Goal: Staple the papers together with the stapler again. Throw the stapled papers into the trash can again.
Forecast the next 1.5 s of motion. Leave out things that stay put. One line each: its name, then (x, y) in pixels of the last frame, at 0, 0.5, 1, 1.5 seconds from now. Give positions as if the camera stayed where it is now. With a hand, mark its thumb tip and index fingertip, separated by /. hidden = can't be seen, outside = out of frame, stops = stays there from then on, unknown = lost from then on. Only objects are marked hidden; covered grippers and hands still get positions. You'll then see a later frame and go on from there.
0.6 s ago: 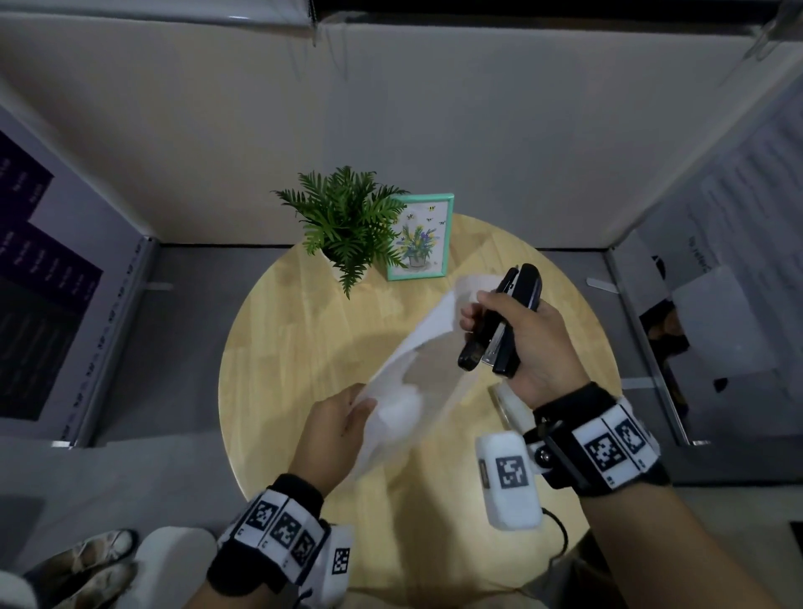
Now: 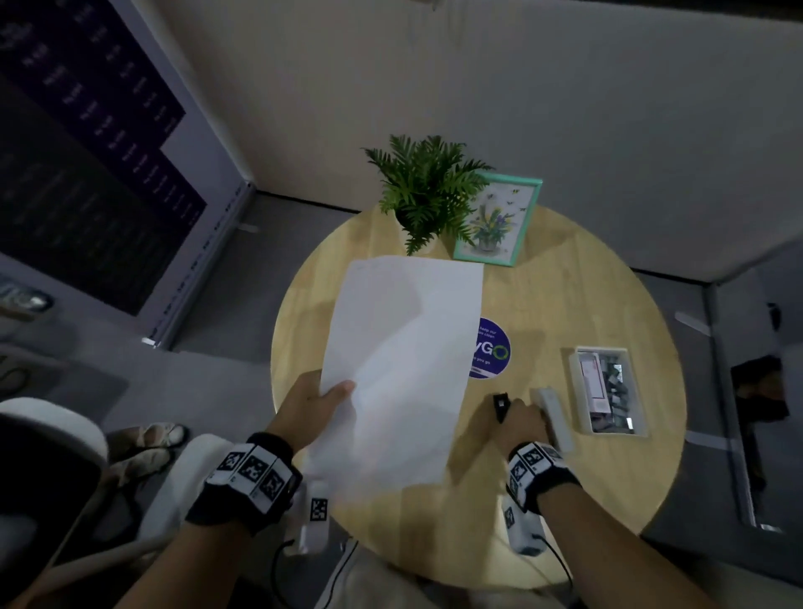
white paper sheets: (399, 370) (341, 396) (213, 314) (206, 362)
black stapler: (502, 408) (522, 432) stops
left hand: (352, 379)/(341, 403) (293, 366)/(298, 374) (133, 332)/(124, 337) (149, 381)/(147, 385)
right hand: (506, 422)/(512, 417) (404, 337)/(384, 324) (286, 292)/(299, 282) (341, 372)/(353, 325)

